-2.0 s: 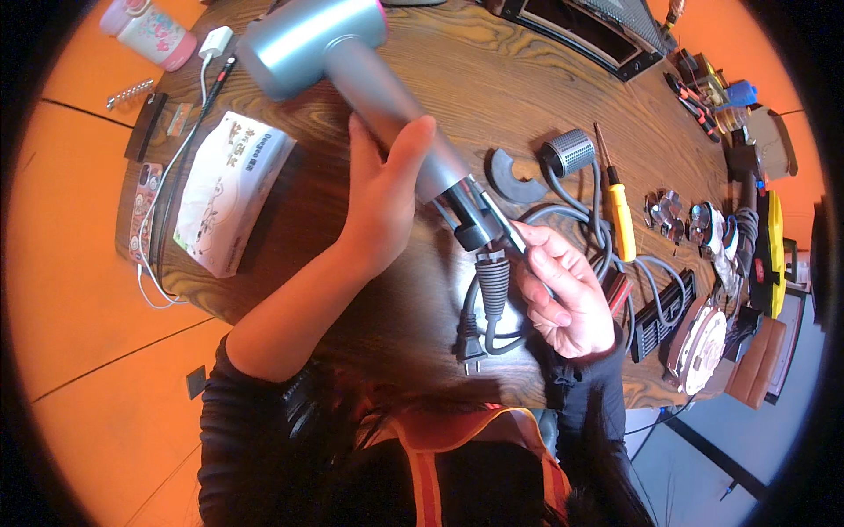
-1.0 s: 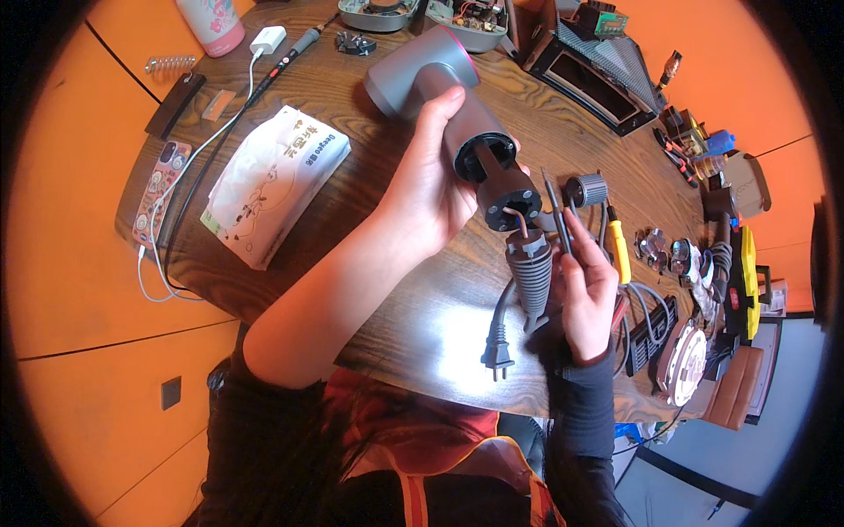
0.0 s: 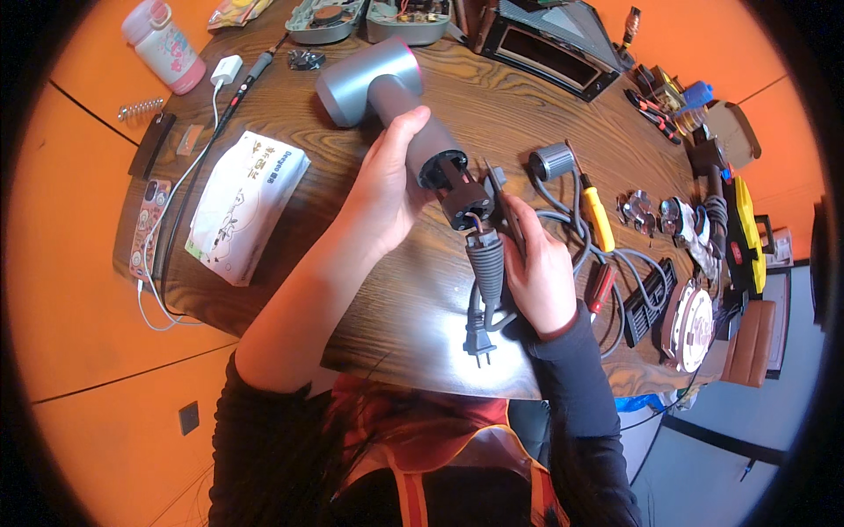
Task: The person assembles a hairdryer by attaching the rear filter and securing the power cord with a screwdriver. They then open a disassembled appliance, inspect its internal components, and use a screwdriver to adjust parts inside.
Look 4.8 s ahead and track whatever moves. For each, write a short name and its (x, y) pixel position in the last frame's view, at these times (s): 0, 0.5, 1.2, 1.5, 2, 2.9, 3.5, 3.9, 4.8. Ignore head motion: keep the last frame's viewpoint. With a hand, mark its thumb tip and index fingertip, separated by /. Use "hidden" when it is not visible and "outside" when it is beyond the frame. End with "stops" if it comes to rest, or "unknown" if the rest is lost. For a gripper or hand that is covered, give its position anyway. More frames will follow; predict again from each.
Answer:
grey hair dryer: (393, 103) (373, 86) (341, 127) (340, 127) (343, 128) (348, 129) (352, 132) stops
yellow-handled screwdriver: (593, 207) (593, 207) (593, 207) (593, 207) (593, 207) (580, 156) (594, 166) stops
red-handled screwdriver: (597, 292) (597, 292) (597, 292) (597, 292) (597, 292) (597, 292) (608, 284) (602, 167) (578, 163)
left hand: (412, 98)/(433, 128) (417, 115)/(407, 114) (375, 140)/(368, 136) (374, 134)/(368, 135) (375, 139)/(366, 140) (381, 156)/(359, 147) (380, 157)/(358, 146) (383, 156)/(362, 147) (388, 157)/(372, 151)
right hand: (502, 237)/(509, 197) (549, 207)/(550, 184) unknown

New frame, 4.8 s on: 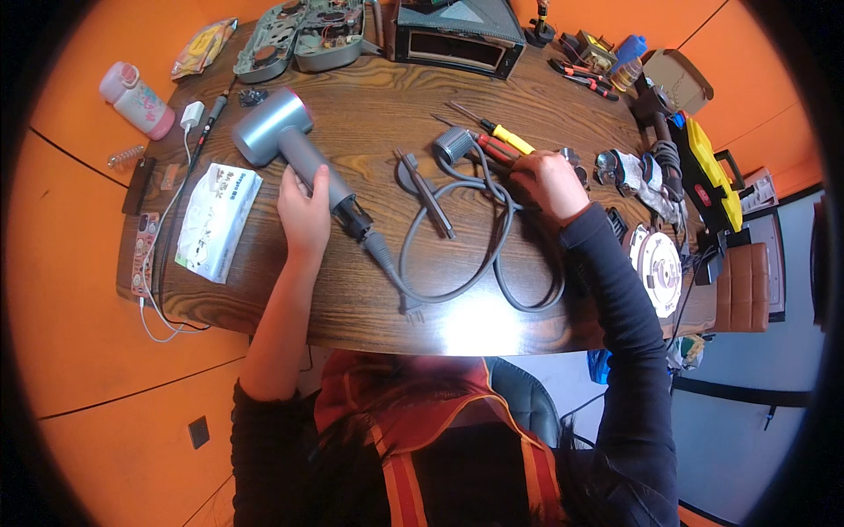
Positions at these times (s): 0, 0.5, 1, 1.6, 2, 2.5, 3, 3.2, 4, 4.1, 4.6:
grey hair dryer: (294, 146) (294, 147) (293, 148) (292, 148) (292, 146) (298, 152) (310, 153) (313, 156) (307, 322) stops
perforated cylindrical filter cover: (452, 145) (452, 145) (452, 145) (452, 145) (452, 145) (444, 167) (321, 261) (299, 357) (539, 410) (541, 406) (517, 393)
grey power cord: (483, 270) (483, 270) (483, 270) (483, 270) (483, 270) (472, 296) (552, 366) (525, 451) (450, 434) (453, 431) (437, 431)
black tweezers: (429, 198) (429, 198) (409, 170) (490, 90) (534, 114) (542, 128) stops
grey C-shaped plastic piece: (405, 175) (405, 175) (404, 173) (489, 97) (527, 112) stops
slim dark precision screwdriver: (517, 171) (497, 144) (500, 154) (500, 154) (500, 154) (500, 154) (500, 154) (500, 154) (500, 154) (500, 154) hidden
left hand: (322, 165)/(312, 162) (322, 163)/(313, 158) (325, 163)/(316, 161) (328, 165)/(317, 162) (329, 165)/(315, 160) (325, 159)/(311, 159) (324, 153)/(313, 140) (335, 149)/(302, 131) (428, 389)/(428, 367) (432, 390)/(427, 375) (420, 413)/(399, 408)
right hand: (515, 179)/(517, 174) (483, 153)/(494, 141) (410, 184)/(432, 167) (477, 104)/(497, 115) (524, 110)/(539, 115) (461, 204)/(486, 205) (397, 299)/(411, 292) (383, 382)/(391, 377) (521, 402)/(521, 392) (527, 398)/(519, 390) (470, 427)/(495, 373)

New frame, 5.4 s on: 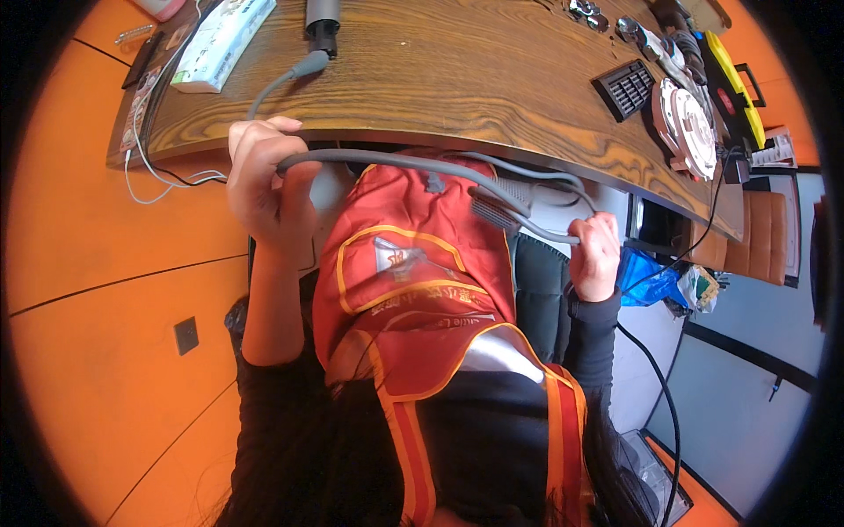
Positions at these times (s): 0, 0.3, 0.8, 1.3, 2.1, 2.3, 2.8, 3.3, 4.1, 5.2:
perforated cylindrical filter cover: (501, 204) (545, 204) (557, 235) (514, 238) (435, 245) (435, 238) (452, 201) (439, 146) (438, 148) (429, 154)
grey power cord: (429, 165) (422, 164) (458, 191) (583, 348) (533, 334) (512, 313) (487, 290) (456, 276) (465, 272) (458, 275)
left hand: (326, 158)/(306, 152) (263, 146)/(253, 150) (332, 178)/(329, 152) (495, 328)/(534, 281) (445, 290)/(459, 285) (443, 284)/(457, 278) (436, 263)/(450, 225) (436, 170)/(458, 188) (438, 174)/(455, 193) (424, 178)/(447, 194)
right hand: (565, 236)/(568, 227) (634, 234)/(635, 230) (645, 251)/(643, 237) (652, 284)/(643, 259) (595, 260)/(586, 242) (552, 275)/(550, 235) (491, 313)/(498, 318) (494, 344)/(467, 324) (461, 510)/(436, 499) (478, 516)/(437, 503)

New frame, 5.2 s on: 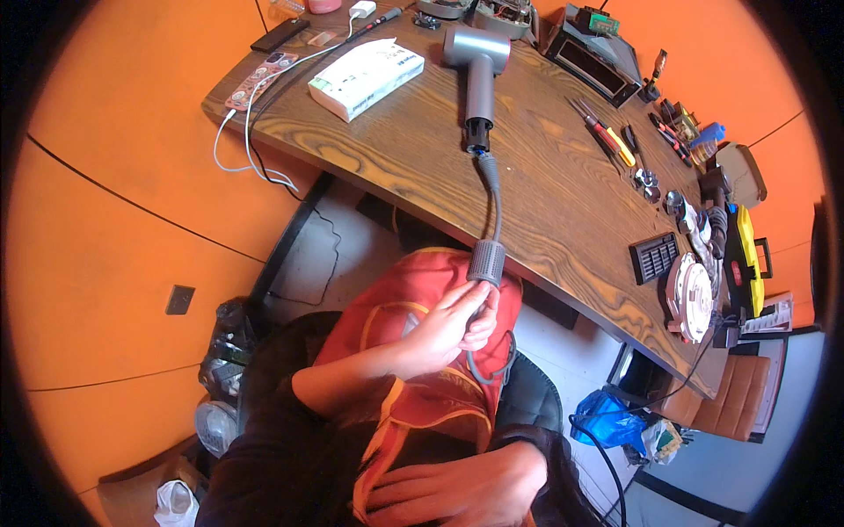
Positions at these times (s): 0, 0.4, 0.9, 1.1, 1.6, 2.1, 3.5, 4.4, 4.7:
grey hair dryer: (480, 75) (480, 75) (480, 75) (480, 75) (480, 75) (479, 116) (488, 144) (488, 149) (504, 155)
perforated cylindrical filter cover: (487, 262) (489, 262) (492, 258) (492, 246) (463, 194) (482, 231) (488, 235) (488, 246) (524, 258)
grey power cord: (475, 366) (475, 368) (482, 341) (494, 337) (452, 309) (488, 318) (505, 349) (499, 287) (546, 300)
left hand: (483, 282)/(496, 301) (483, 284)/(495, 302) (490, 283)/(507, 300) (491, 269)/(507, 280) (464, 219)/(482, 240) (462, 225)/(497, 252) (491, 225)/(493, 250) (455, 201)/(450, 209) (505, 277)/(540, 239)
right hand: outside outside (490, 363)/(487, 362) (485, 376)/(488, 381) (456, 364)/(446, 346) (479, 366)/(471, 385) (502, 404)/(506, 410) (498, 295)/(494, 303) (535, 303)/(537, 306)

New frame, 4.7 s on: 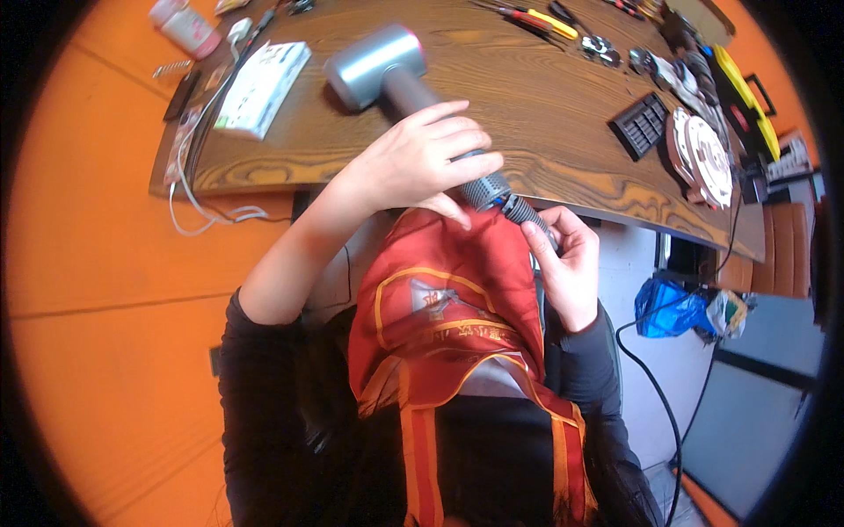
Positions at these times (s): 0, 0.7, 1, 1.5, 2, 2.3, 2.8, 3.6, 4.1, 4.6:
grey hair dryer: (406, 92) (409, 97) (411, 97) (374, 70) (465, 99) (467, 18) (388, 118) (480, 9) (473, 13) (458, 13)
perforated cylindrical filter cover: (483, 186) (506, 184) (516, 183) (495, 81) outside outside outside outside outside outside
grey power cord: (530, 220) (544, 219) (555, 222) (584, 165) outside hidden hidden hidden hidden outside
left hand: (473, 214)/(492, 158) (502, 193)/(503, 147) (514, 203)/(508, 144) (523, 117)/(489, 50) outside outside (550, 6)/outside outside outside outside
right hand: (518, 228)/(524, 229) (521, 217)/(545, 200) (527, 212)/(543, 203) (566, 218)/(585, 180) outside unknown

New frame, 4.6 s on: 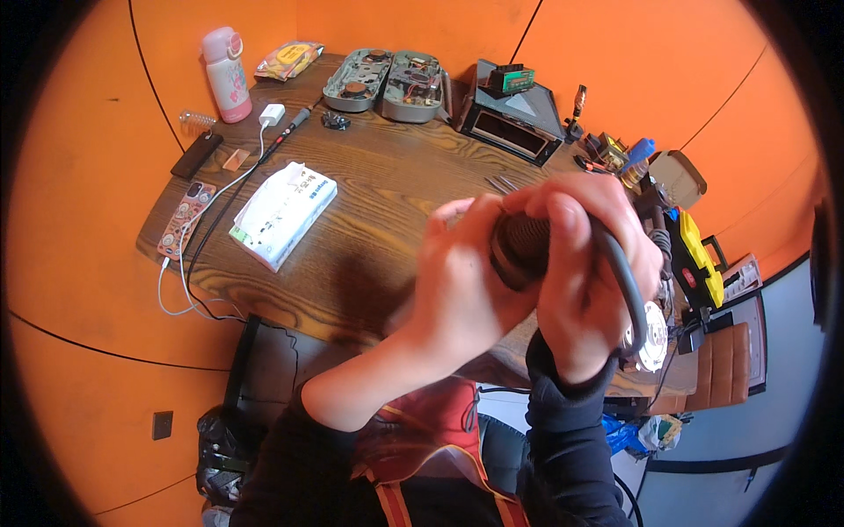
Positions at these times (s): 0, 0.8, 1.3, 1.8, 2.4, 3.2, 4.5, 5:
grey hair dryer: (501, 257) (416, 359) (439, 410) (450, 437) (441, 445) (438, 448) (398, 439) (342, 432)
perforated cylindrical filter cover: (512, 250) (409, 250) (415, 309) (433, 351) (401, 368) (405, 366) (352, 342) (449, 456)
grey power cord: (626, 283) (501, 244) (526, 297) (529, 341) (474, 344) (461, 354) (414, 356) (403, 466)
left hand: (550, 259)/(525, 213) (429, 239)/(431, 246) (436, 277)/(442, 290) (458, 319)/(465, 330) (416, 334)/(423, 338) (430, 350)/(432, 352) (387, 358)/(390, 356) (433, 458)/(432, 439)
right hand: (541, 196)/(538, 197) (435, 254)/(431, 227) (461, 486)/(479, 406) (462, 498)/(491, 424) (463, 505)/(488, 434) (454, 507)/(481, 436) (445, 439)/(441, 422) (437, 436)/(437, 426)

